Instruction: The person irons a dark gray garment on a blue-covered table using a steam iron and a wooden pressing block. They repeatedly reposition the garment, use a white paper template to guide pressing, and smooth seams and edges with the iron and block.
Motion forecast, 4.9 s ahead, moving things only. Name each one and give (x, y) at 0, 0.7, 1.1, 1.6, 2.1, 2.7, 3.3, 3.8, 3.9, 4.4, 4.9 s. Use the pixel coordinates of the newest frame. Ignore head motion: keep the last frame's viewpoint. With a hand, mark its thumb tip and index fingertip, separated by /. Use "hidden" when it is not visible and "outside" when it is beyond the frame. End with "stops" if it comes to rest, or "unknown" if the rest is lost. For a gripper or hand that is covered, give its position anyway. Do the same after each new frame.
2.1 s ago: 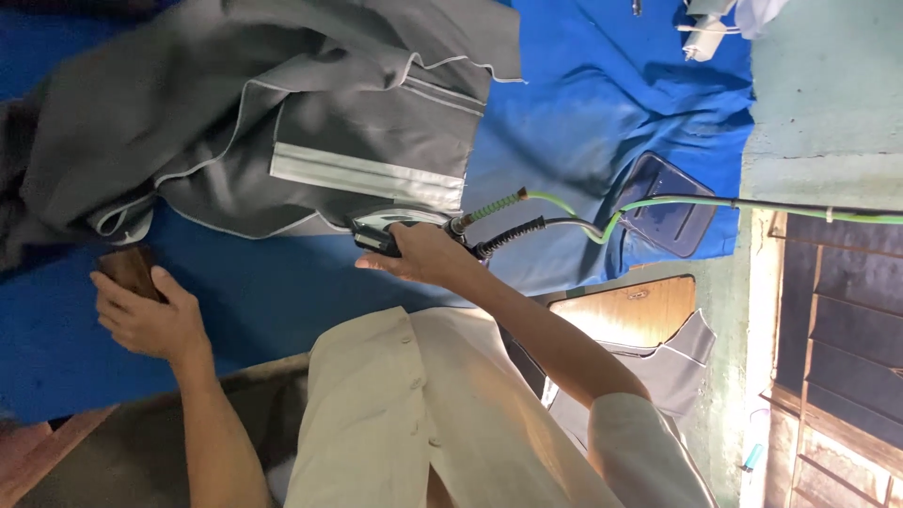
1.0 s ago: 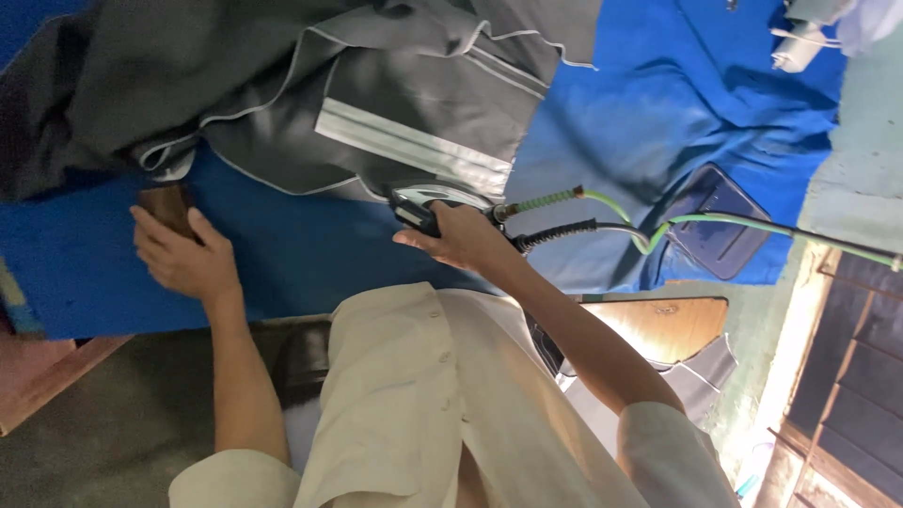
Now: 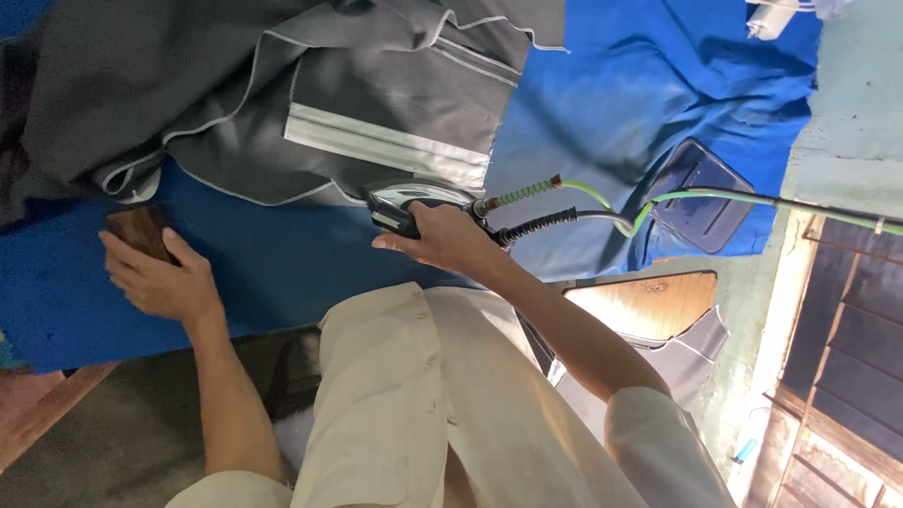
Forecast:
steam iron with black handle: (420, 206) (429, 213) (454, 215) (515, 228) (538, 202) (512, 214) (535, 209) (514, 206) (509, 212) (496, 222) (577, 236)
wooden pressing block: (141, 236) (134, 237) (358, 212) (390, 210) (389, 211) (389, 211) (389, 211) (389, 211) (389, 211) (390, 194) (432, 209)
left hand: (162, 232)/(102, 236) (161, 222)/(98, 233) (393, 220)/(353, 188) (432, 225)/(434, 200) (448, 242)/(461, 211) (442, 240)/(458, 218) (450, 233)/(457, 207) (453, 239)/(471, 221) (453, 240)/(467, 222) (417, 196)/(391, 168) (475, 221)/(504, 197)
right hand: (377, 245)/(420, 239) (393, 253)/(437, 244) (424, 257)/(463, 245) (504, 258)/(532, 246) (519, 229)/(544, 214) (495, 251)/(524, 231) (521, 249)/(546, 226) (507, 242)/(535, 221) (496, 252)/(525, 231) (473, 258)/(494, 232) (571, 249)/(584, 247)

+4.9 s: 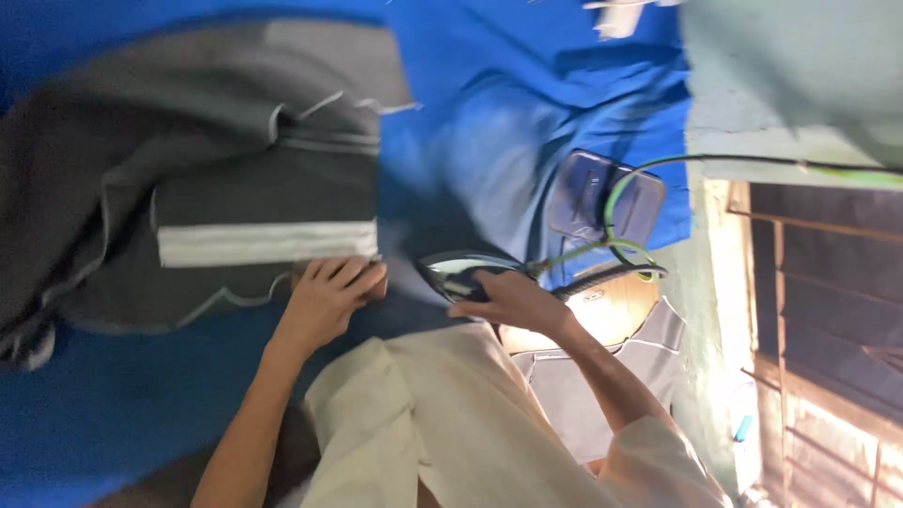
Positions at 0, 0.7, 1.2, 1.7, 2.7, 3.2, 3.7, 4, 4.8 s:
steam iron with black handle: (476, 281) (620, 190) (617, 188) (618, 196) stops
dark strip with white labels: hidden hidden hidden hidden outside outside (568, 50) (475, 224) (436, 249)
right hand: (449, 312)/(478, 295) (655, 149)/(643, 187) (610, 242)/(674, 196) (526, 315)/(531, 304) outside outside (581, 36)/(576, 28) (473, 201)/(465, 194) (445, 253)/(445, 246)

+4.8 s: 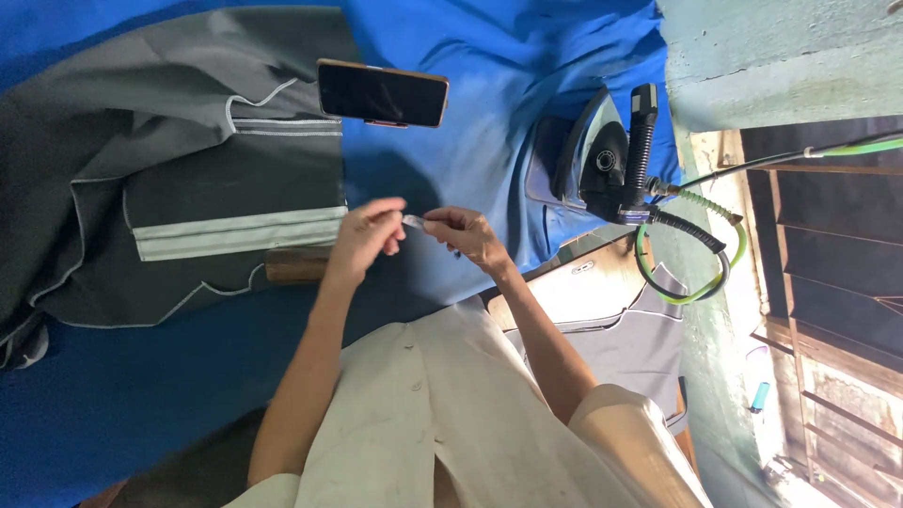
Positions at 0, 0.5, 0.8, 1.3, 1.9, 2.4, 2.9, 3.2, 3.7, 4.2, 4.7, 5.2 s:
steam iron with black handle: (610, 158) (610, 158) (610, 158) (612, 155) (513, 294) (470, 272) (399, 199) (385, 176) (383, 176) (422, 208) (451, 232) (445, 238)
dark strip with white labels: (413, 222) (403, 196) (408, 201) (419, 206) (423, 207) (409, 200) hidden hidden hidden (370, 182) (389, 192) (387, 189)
left hand: (397, 216)/(400, 203) (365, 192)/(344, 167) (431, 245)/(444, 221) (440, 249)/(457, 226) (440, 248)/(454, 226) (410, 224)/(418, 198) (338, 195)/(326, 175) (438, 270)/(453, 236) (461, 276)/(468, 252) (470, 293)/(480, 270) (382, 183)/(343, 159) (365, 171)/(338, 161)
right hand: (424, 225)/(426, 220) (439, 225)/(456, 224) (445, 230)/(472, 235) (612, 138)/(665, 141) (497, 276)/(521, 298) (441, 273)/(470, 284) (374, 202)/(407, 204) (353, 186)/(384, 187) (350, 187)/(381, 187) (400, 225)/(427, 225) (429, 241)/(456, 243) (440, 268)/(454, 247)

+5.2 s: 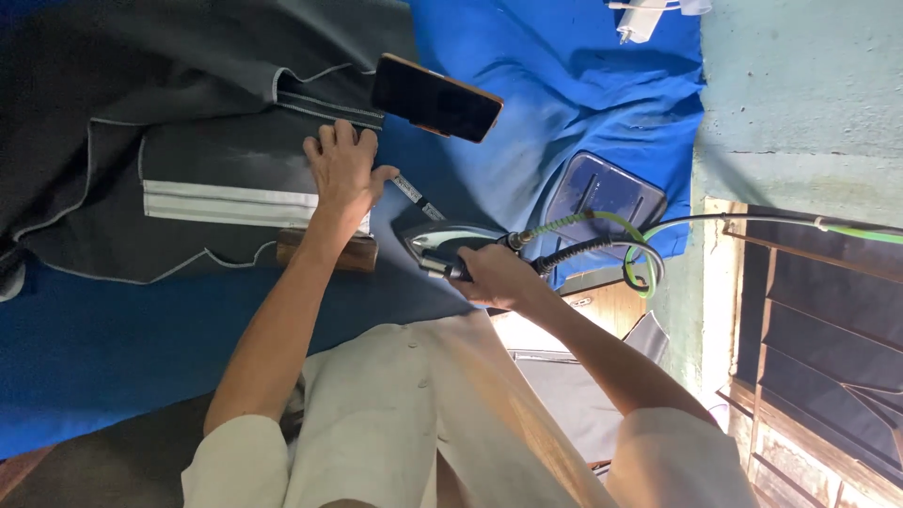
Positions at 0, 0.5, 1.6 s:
steam iron with black handle: (454, 251) (452, 263) (600, 267)
dark strip with white labels: (413, 195) (414, 194) (442, 219)
left hand: (393, 172)/(370, 157) (391, 168)/(368, 155) (418, 191)/(415, 179)
right hand: (450, 283)/(466, 264) (451, 298)/(458, 280) (601, 249)/(611, 288)

